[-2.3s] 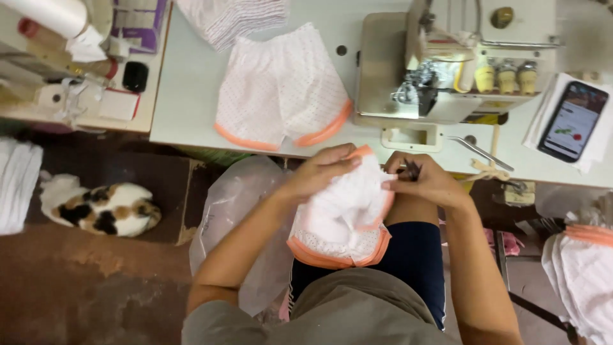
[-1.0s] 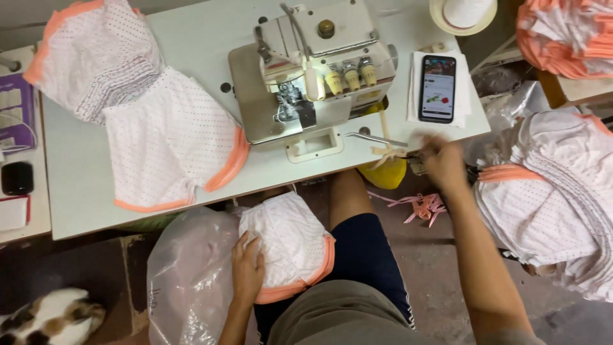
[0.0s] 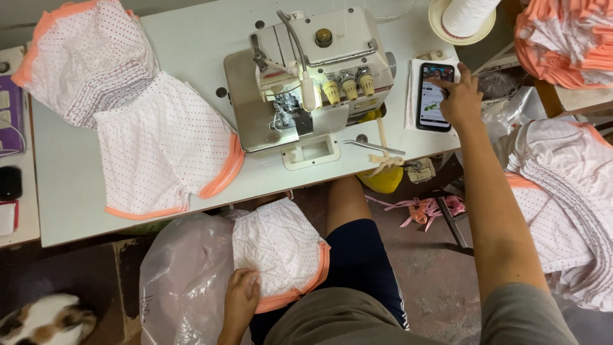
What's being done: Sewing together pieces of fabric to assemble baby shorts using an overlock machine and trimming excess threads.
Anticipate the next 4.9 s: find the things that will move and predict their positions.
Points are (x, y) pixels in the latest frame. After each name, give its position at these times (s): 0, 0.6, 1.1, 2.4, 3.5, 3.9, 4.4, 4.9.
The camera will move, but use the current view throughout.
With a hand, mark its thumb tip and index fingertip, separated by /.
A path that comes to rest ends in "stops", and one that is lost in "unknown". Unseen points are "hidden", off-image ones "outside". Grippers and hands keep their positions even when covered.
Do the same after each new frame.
white dotted baby shorts with orange trim: (278, 251) (279, 252) (279, 251) (272, 231) (278, 175) (278, 159) stops
small dark scissors: (415, 166) (415, 166) (415, 166) (415, 166) (352, 149) (353, 142) (346, 143) (344, 138)
left hand: (256, 284)/(261, 274) (273, 303)/(271, 300) (269, 294)/(269, 297) (258, 227)/(257, 225) (283, 131)/(279, 126) (301, 143)/(291, 120) (265, 109)/(271, 97) (260, 96)/(265, 95)
right hand: (452, 97)/(432, 78) (442, 93)/(427, 81) (465, 92)/(455, 77) (281, 227)/(279, 220) (313, 159)/(320, 146) (320, 139)/(327, 137) (312, 136)/(318, 135) (311, 135)/(314, 132)

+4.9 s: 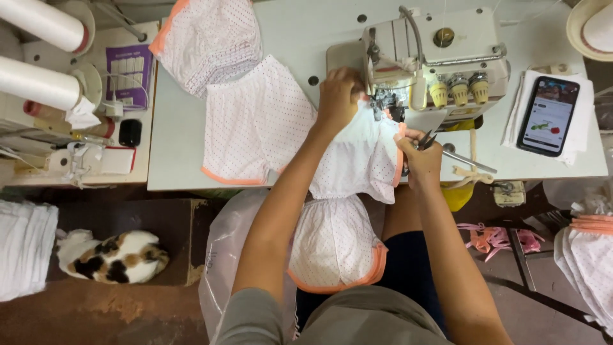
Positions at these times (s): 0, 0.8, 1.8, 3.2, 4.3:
white dotted baby shorts with orange trim: (356, 153) (357, 151) (345, 147) (350, 129) (340, 133)
small dark scissors: (423, 144) (418, 146) (416, 145) (411, 157) hidden
left hand: (354, 89)/(359, 89) (348, 118)/(350, 118) (305, 161)/(303, 130) (331, 133)/(333, 142) (359, 108)/(355, 77)
right hand: (398, 135)/(401, 132) (399, 133)/(395, 135) (401, 132)/(400, 137) (394, 134)/(382, 145) (361, 132)/(359, 128)

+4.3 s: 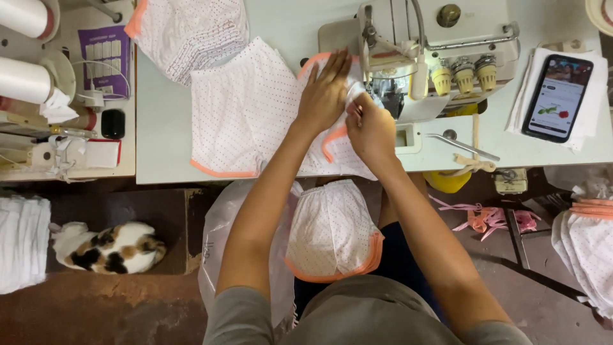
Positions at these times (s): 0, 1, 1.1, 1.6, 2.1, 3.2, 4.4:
white dotted baby shorts with orange trim: (335, 120) (338, 200) (308, 224) (221, 107) (246, 130) stops
white dotted baby shorts with orange trim: (332, 230) (332, 230) (332, 230) (332, 230) (329, 227) (334, 215) (354, 145)
small dark scissors: hidden (394, 177) (397, 175) (294, 150) hidden hidden (426, 139)
left hand: (354, 93)/(350, 58) (325, 192)/(328, 186) (294, 216)/(297, 200) (155, 170)/(157, 165) (321, 278)/(320, 270) (314, 207)/(312, 204) (384, 129)/(383, 103)
right hand: (358, 119)/(355, 116) (370, 187)/(370, 174) (371, 187)/(368, 177) (280, 142)/(263, 140) (354, 261)/(348, 255) (340, 205)/(337, 201) (400, 128)/(404, 128)

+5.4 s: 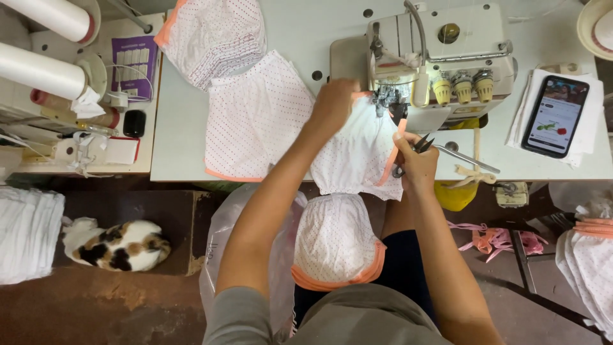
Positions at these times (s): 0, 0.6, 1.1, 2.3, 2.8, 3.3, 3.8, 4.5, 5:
white dotted baby shorts with orange trim: (359, 149) (356, 145) (342, 81) (371, 151) (351, 142) (346, 126) (339, 153) (340, 203) (227, 116)
small dark scissors: (419, 148) (412, 148) (405, 147) (414, 148) (407, 152) (377, 138) (378, 174) (393, 183) (317, 151)
left hand: (351, 96)/(354, 101) (384, 121)/(376, 111) (361, 157)/(377, 126) (328, 140)/(330, 143) (372, 130)/(371, 105) (365, 107)/(372, 93) (345, 133)/(343, 107) (328, 186)/(325, 186) (158, 168)/(161, 162)
right hand: (395, 133)/(396, 135) (392, 137)/(391, 141) (381, 139)/(382, 143) (397, 131)/(382, 143) (384, 142)/(387, 145) (369, 131)/(368, 128) (364, 178)/(366, 162) (368, 193)/(370, 178) (299, 139)/(287, 139)

